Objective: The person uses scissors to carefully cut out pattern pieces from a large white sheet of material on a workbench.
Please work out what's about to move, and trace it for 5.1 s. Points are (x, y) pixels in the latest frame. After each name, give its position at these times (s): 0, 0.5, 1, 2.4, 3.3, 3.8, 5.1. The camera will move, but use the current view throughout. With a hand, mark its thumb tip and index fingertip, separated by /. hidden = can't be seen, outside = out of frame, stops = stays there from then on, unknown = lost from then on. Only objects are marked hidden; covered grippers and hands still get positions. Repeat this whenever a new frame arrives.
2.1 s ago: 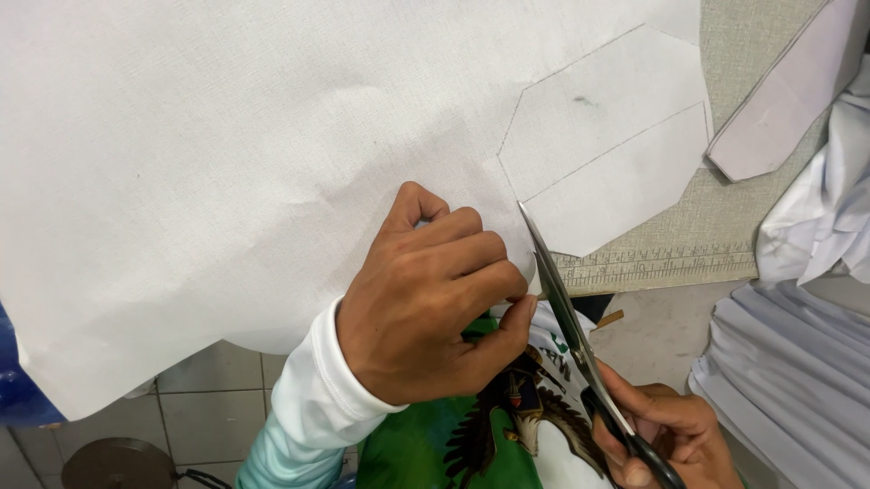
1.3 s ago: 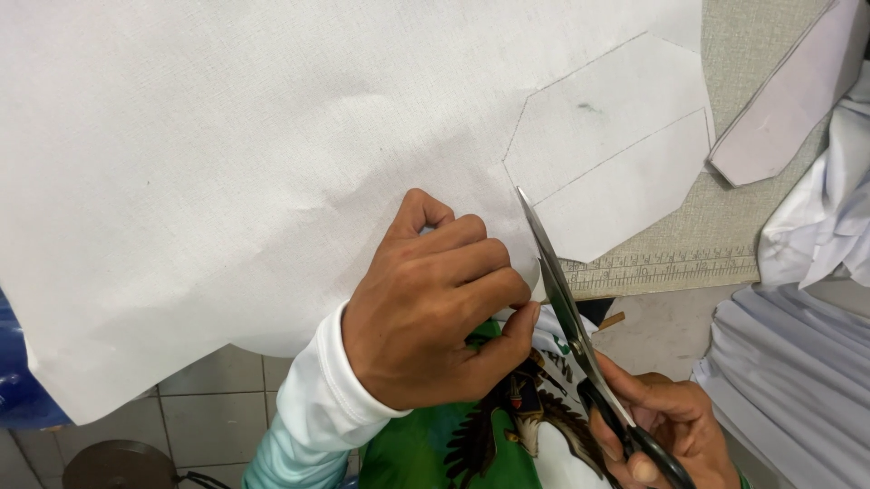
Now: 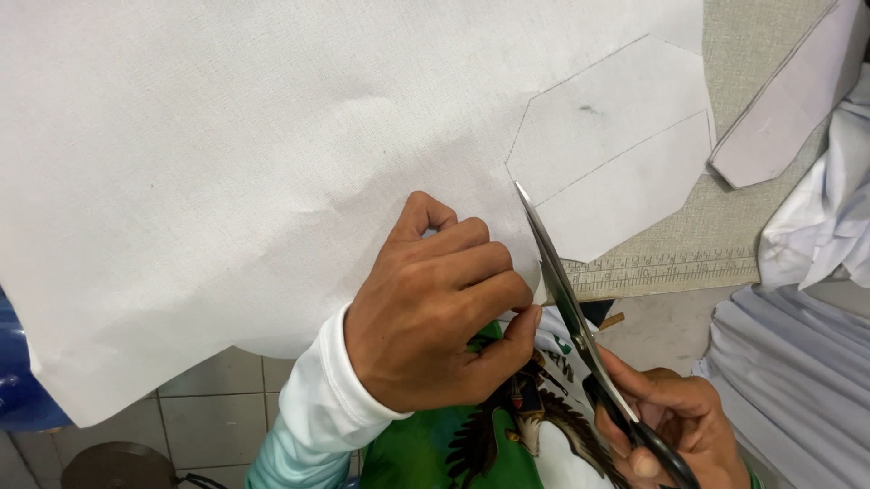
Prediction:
black-handled scissors: (580, 342) (577, 332) (576, 332) (571, 325) (612, 366) (639, 370) (622, 340)
large white sheet: (291, 168) (288, 170) (288, 169) (344, 81) (308, 173) (348, 202) (319, 126)
left hand: (536, 297)/(498, 321) (535, 299)/(495, 321) (537, 301)/(494, 320) (434, 258)/(377, 181) (518, 197)/(486, 50) (526, 211)/(679, 207) (518, 220)/(537, 221)
right hand: (630, 452)/(601, 350) (627, 447)/(603, 340) (626, 445)/(598, 336) (606, 433)/(586, 324) (618, 424)/(610, 329) (619, 443)/(651, 357) (598, 427)/(646, 352)

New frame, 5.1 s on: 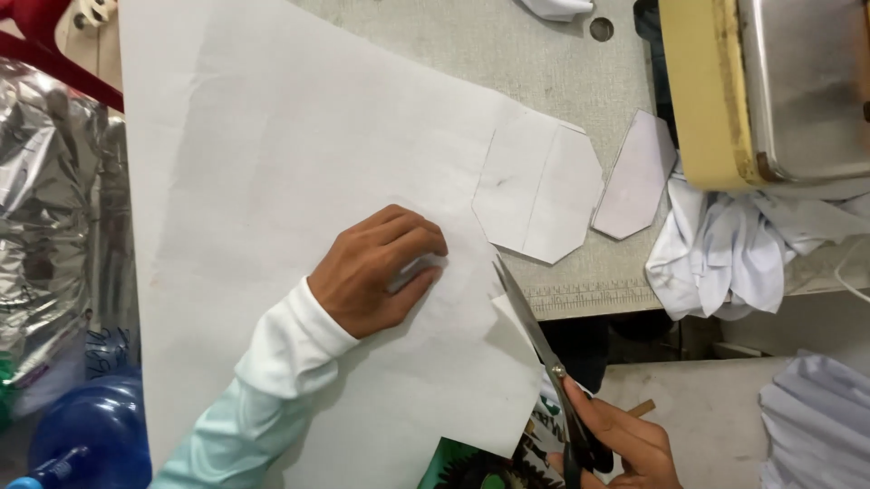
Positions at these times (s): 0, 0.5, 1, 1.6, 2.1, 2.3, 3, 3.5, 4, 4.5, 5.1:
black-handled scissors: (557, 371) (547, 364) (550, 360) (559, 385) (552, 377) (557, 376) (534, 346) (532, 340) (529, 336) stops
left hand: (432, 261)/(438, 258) (448, 264)/(477, 265) (471, 307)/(464, 299) (458, 283)/(457, 293) (420, 297)/(424, 300) (410, 303)/(420, 297) (415, 296)/(416, 296) (418, 298)/(416, 299) (419, 294)/(417, 299) stops
right hand: (551, 457)/(571, 376) (542, 444)/(556, 369) (554, 430)/(551, 377) (568, 475)/(578, 394) (597, 452)/(564, 382) (600, 466)/(572, 389) (564, 428)/(550, 351) (556, 415)/(547, 344) (551, 411)/(542, 337) (546, 419)/(540, 340) (546, 421)/(541, 341)

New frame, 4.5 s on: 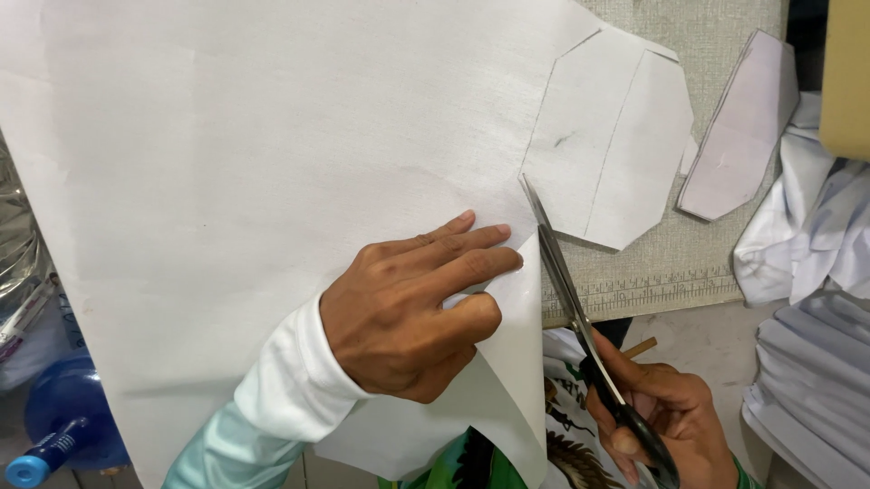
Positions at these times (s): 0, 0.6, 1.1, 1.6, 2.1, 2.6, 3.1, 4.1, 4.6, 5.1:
black-handled scissors: (582, 329) (583, 329) (587, 328) (590, 327) (593, 327) (590, 325) (589, 323) (612, 379) (635, 364) (648, 361)
large white sheet: (279, 183) (280, 183) (281, 187) (280, 189) (282, 188) (282, 186) (282, 183) (323, 210) (325, 92) (288, 157)
left hand: (457, 305)/(465, 321) (461, 306)/(467, 322) (463, 308)/(469, 323) (454, 313)/(470, 321) (457, 316)/(471, 320) (455, 312)/(471, 320) (450, 315)/(471, 321) (405, 162)/(228, 29) (370, 102)/outside (412, 183)/(403, 40)
right hand: (610, 435)/(596, 334) (615, 442)/(599, 338) (618, 442)/(600, 337) (626, 441)/(605, 336) (626, 441)/(608, 335) (624, 439)/(602, 333) (618, 439)/(603, 333) (647, 401)/(609, 346) (668, 448)/(649, 360) (705, 407)/(662, 362)

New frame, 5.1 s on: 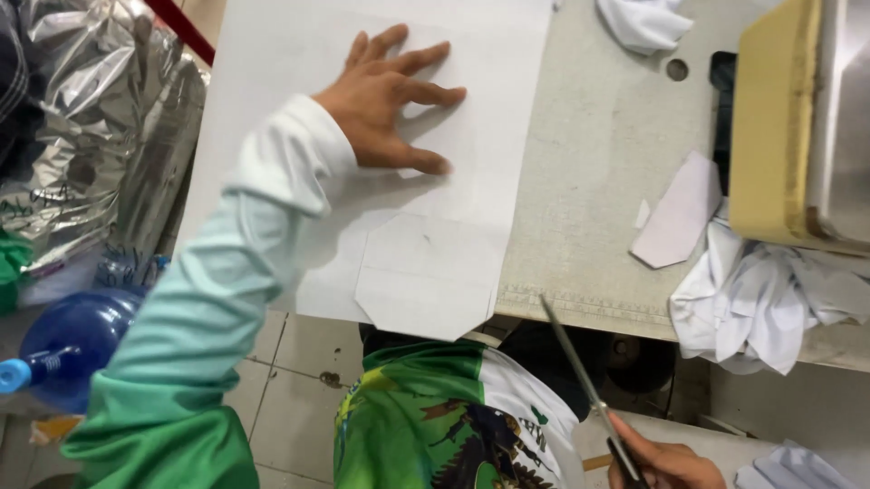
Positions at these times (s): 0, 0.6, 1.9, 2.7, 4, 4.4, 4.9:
black-handled scissors: (601, 410) (579, 339) (648, 323) (682, 172) (678, 179) (686, 167) (678, 167)
large white sheet: (381, 129) (392, 86) (407, 82) (444, 110) stops
bunch of white and lavender cloth: (644, 23) (644, 23) (644, 23) outside outside outside outside
left hand: (447, 176)/(465, 97) (461, 229)/(504, 98) (481, 98)/(474, 14) outside outside outside unknown
right hand: (644, 462)/(613, 414) (591, 428)/(601, 346) (617, 407)/(663, 335) (633, 234)/(692, 178) (634, 250)/(688, 179) (639, 240)/(694, 175) (641, 238)/(682, 180)

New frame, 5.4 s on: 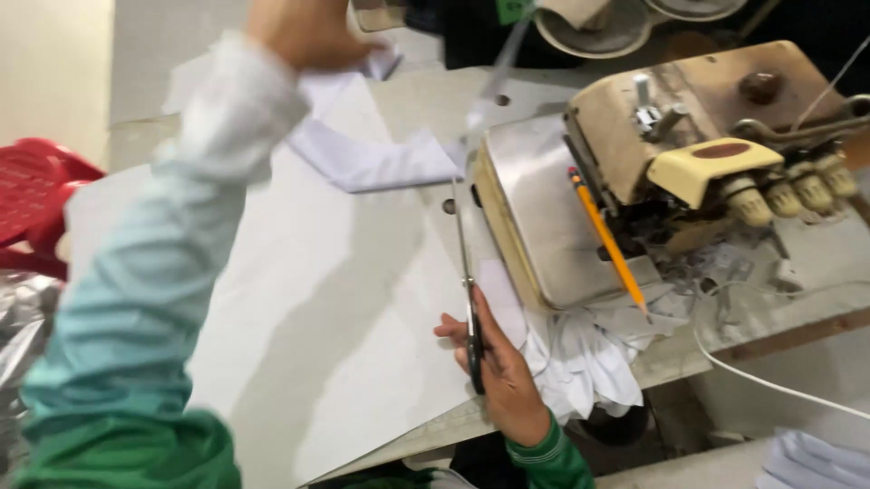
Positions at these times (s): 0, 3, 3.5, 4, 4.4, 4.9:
black-handled scissors: (469, 288) hidden hidden (490, 300) (478, 292) (400, 301)
large white sheet: (285, 292) (285, 292) (285, 292) (285, 292) (288, 282) (301, 233)
bunch of white and lavender cloth: (356, 149) outside outside hidden hidden hidden
left hand: (371, 72)/(359, 25) outside outside (248, 134)/(246, 121) (293, 356)/(258, 296) (344, 275)/(310, 230)

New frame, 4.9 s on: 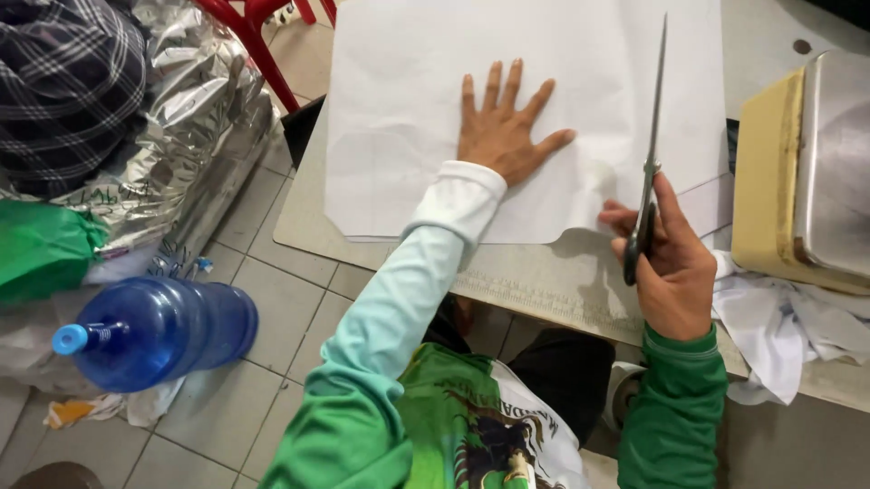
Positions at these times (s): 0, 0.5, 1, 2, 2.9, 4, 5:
black-handled scissors: (651, 168) (603, 131) (622, 119) (606, 207) (588, 205) stops
large white sheet: (517, 88) (473, 79) (504, 95) (496, 88) (501, 74) (485, 108) (527, 143)
stack of pale pink pattern pieces: (704, 206) (704, 206) (704, 206) (704, 206) (663, 215) (869, 205) hidden
left hand: (574, 132)/(551, 78) (519, 103)/(480, 50) (480, 168)/(459, 98) (422, 198)/(406, 145) (418, 203)/(402, 151) (423, 207)/(410, 155) (441, 271)/(433, 176)
right hand: (619, 240)/(663, 175) (589, 214)/(614, 142) (624, 200)/(636, 126) (584, 283)/(620, 226) (650, 287)/(648, 244) (861, 299)/(863, 247) (616, 297)/(632, 225)

